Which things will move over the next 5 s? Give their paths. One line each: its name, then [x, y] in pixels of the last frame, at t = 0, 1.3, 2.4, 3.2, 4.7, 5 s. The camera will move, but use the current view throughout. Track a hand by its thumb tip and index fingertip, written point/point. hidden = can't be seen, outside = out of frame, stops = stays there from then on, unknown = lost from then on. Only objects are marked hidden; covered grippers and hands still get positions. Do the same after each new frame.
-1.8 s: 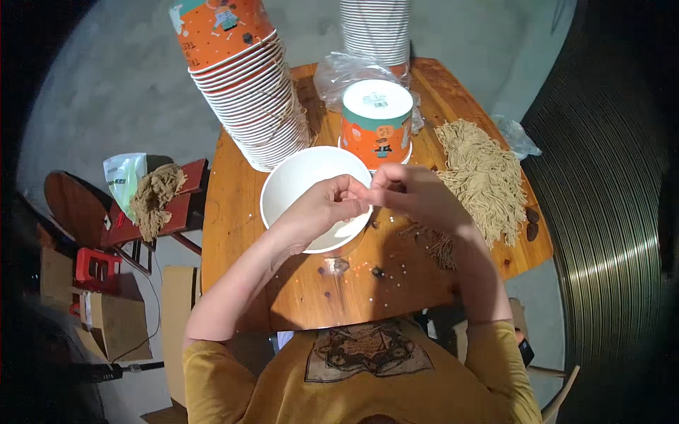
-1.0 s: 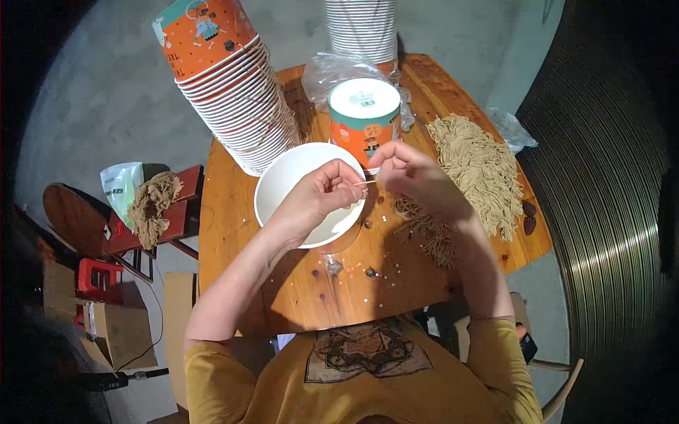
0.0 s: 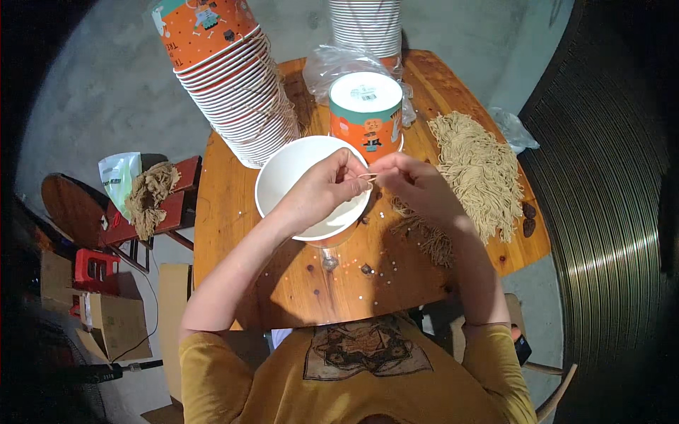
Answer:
piece of tan twine: [368, 176] [372, 178] [363, 187] [370, 196] [376, 177] [374, 191]
left hand: [367, 184]/[360, 180] [361, 188]/[361, 178] [362, 206]/[368, 189] [361, 201]/[361, 195] [372, 182]/[372, 185] [371, 177]/[371, 179]
right hand: [380, 172]/[379, 176] [389, 175]/[383, 181] [373, 193]/[380, 190] [379, 198]/[384, 194] [378, 191]/[382, 190] [386, 178]/[384, 184]

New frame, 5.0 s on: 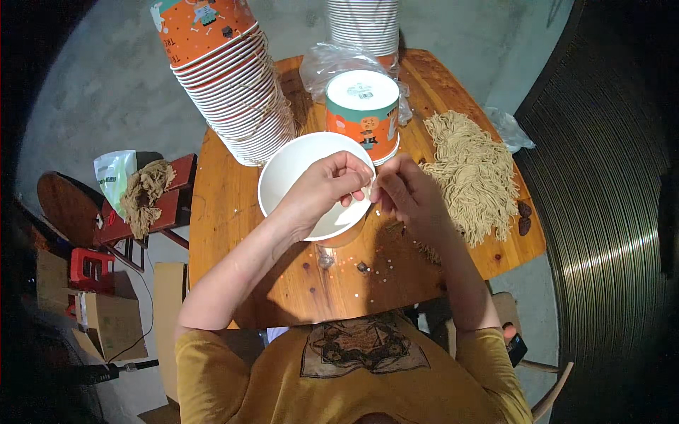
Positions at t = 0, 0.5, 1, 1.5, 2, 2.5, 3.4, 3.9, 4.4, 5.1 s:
orange paper bucket with white interior: [316, 188] [322, 186] [329, 184] [328, 184] [333, 187] stops
piece of tan twine: [369, 189] [377, 190] [383, 191] [390, 191] [387, 194] [390, 188] [384, 193] [387, 193] [382, 189] [383, 187]
left hand: [367, 175]/[367, 177] [370, 181]/[375, 179] [385, 190]/[383, 194] [388, 187]/[388, 188] [385, 191]/[388, 184] [386, 196]/[385, 182] [378, 199]/[380, 188] [379, 191]/[376, 186] [380, 196]/[378, 187] [371, 191]/[370, 179]
right hand: [381, 176]/[380, 182] [378, 189]/[379, 186] [388, 165]/[385, 166] [385, 200]/[394, 201] [381, 201]/[391, 202] [399, 184]/[398, 181] [393, 193]/[399, 189] [392, 194]/[398, 188] [392, 192]/[397, 188] [393, 187]/[396, 188]

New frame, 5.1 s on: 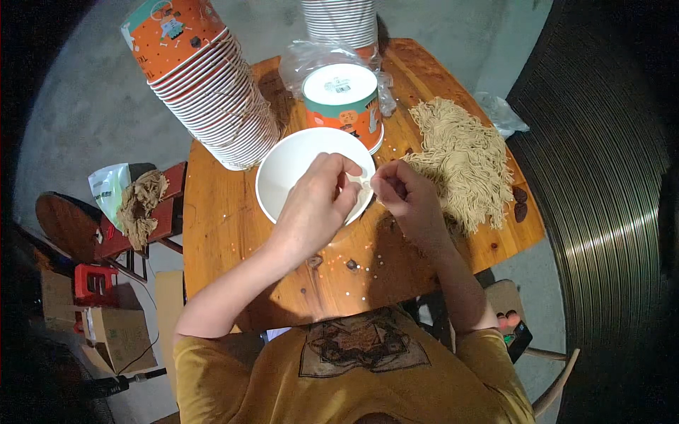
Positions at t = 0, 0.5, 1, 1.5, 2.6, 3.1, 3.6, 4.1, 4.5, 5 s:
piece of tan twine: [365, 182] [365, 183] [369, 185] [370, 185] [373, 186] [373, 187] [378, 188] [372, 189] [380, 195] [382, 194]
left hand: [352, 187]/[351, 175] [363, 186]/[357, 183] [367, 186]/[359, 163] [367, 186]/[360, 163] [370, 192]/[368, 175] [362, 187]/[361, 181] [361, 182]/[357, 174] [366, 185]/[360, 175] [363, 189]/[362, 180] [355, 189]/[357, 177]
right hand: [375, 181]/[379, 181] [375, 183]/[379, 182] [377, 181]/[382, 178] [381, 186]/[381, 174] [379, 187]/[384, 177] [385, 186]/[386, 178] [389, 187]/[391, 181] [376, 195]/[383, 186] [389, 202]/[394, 192] [394, 203]/[399, 195]

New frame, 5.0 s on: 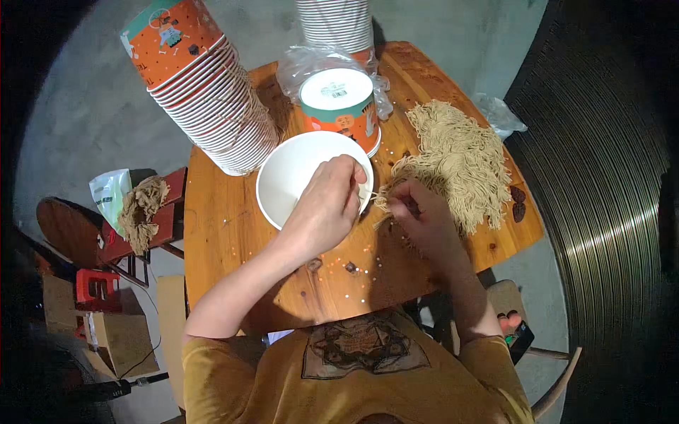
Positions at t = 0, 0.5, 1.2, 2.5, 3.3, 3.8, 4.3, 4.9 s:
orange paper bucket with white interior: [315, 184] [317, 182] [297, 170] [294, 164] [290, 164] [292, 164] [287, 167] [294, 182]
piece of tan twine: [379, 197] [382, 205] [341, 211] [332, 199] [326, 199] [326, 196] [327, 211] [313, 197]
left hand: [352, 192]/[353, 180] [365, 211]/[351, 191] [325, 216]/[330, 198] [319, 205]/[322, 186] [313, 206]/[315, 185] [313, 207]/[317, 186] [297, 213]/[300, 189] [323, 222]/[320, 212]
right hand: [391, 205]/[396, 197] [394, 201]/[399, 197] [355, 217]/[361, 204] [343, 211]/[352, 205] [328, 210]/[338, 201] [332, 205]/[339, 201] [354, 212]/[361, 218] [314, 166]/[306, 171]

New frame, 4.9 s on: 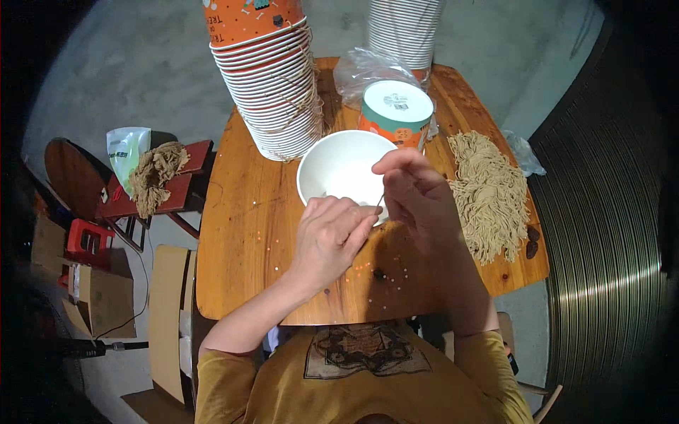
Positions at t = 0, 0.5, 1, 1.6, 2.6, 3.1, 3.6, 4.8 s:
orange paper bucket with white interior: [349, 180] [355, 204] [349, 199] [337, 218] [335, 187] [335, 187] [338, 182] [341, 186]
piece of tan twine: [381, 199] [367, 204] [358, 200] [387, 155] [377, 202] [366, 198] [369, 189] [365, 160]
left hand: [372, 224]/[371, 214] [326, 250]/[321, 248] [309, 231]/[307, 212] [271, 225]/[282, 216] [395, 252]/[393, 220] [385, 246]/[379, 240] [379, 225]/[363, 221] [318, 196]/[323, 180]
right hand: [388, 171]/[378, 173] [398, 155]/[384, 147] [394, 164]/[380, 162] [471, 162]/[464, 140] [408, 235]/[412, 227] [418, 212]/[423, 196] [404, 227]/[399, 221] [372, 209]/[375, 205]

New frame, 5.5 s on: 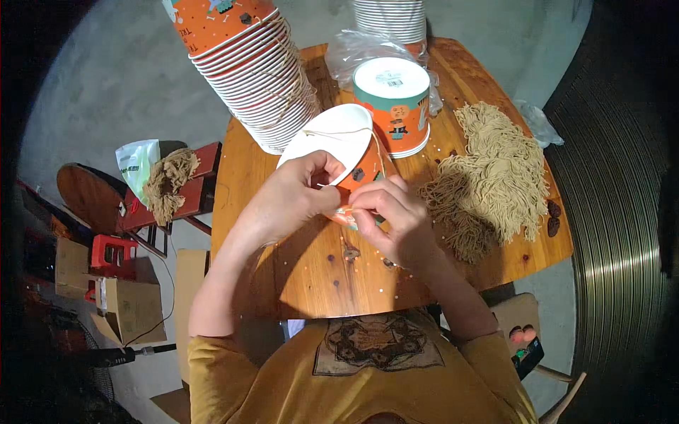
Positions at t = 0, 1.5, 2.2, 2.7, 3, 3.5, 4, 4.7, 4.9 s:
orange paper bucket with white interior: [333, 164] [344, 169] [350, 171] [356, 174] [356, 176] [355, 174] [359, 176] stops
piece of tan twine: [376, 142] [367, 146] [355, 145] [362, 152] [369, 150] [369, 154] [349, 154] [354, 154] [354, 157]
left hand: [338, 197]/[340, 183] [386, 194]/[384, 197] [401, 164]/[400, 171] [402, 187]/[399, 190] [404, 190]/[403, 193] [405, 184]/[405, 183] [408, 188]/[409, 183] [406, 198]/[411, 184] [408, 198]/[411, 183]
right hand: [362, 208]/[363, 204] [392, 203]/[401, 206] [411, 201]/[414, 197] [401, 175]/[402, 174] [407, 171]/[409, 167] [417, 189]/[423, 178] [406, 204]/[413, 199] [423, 190]/[422, 181] [423, 194]/[424, 187]

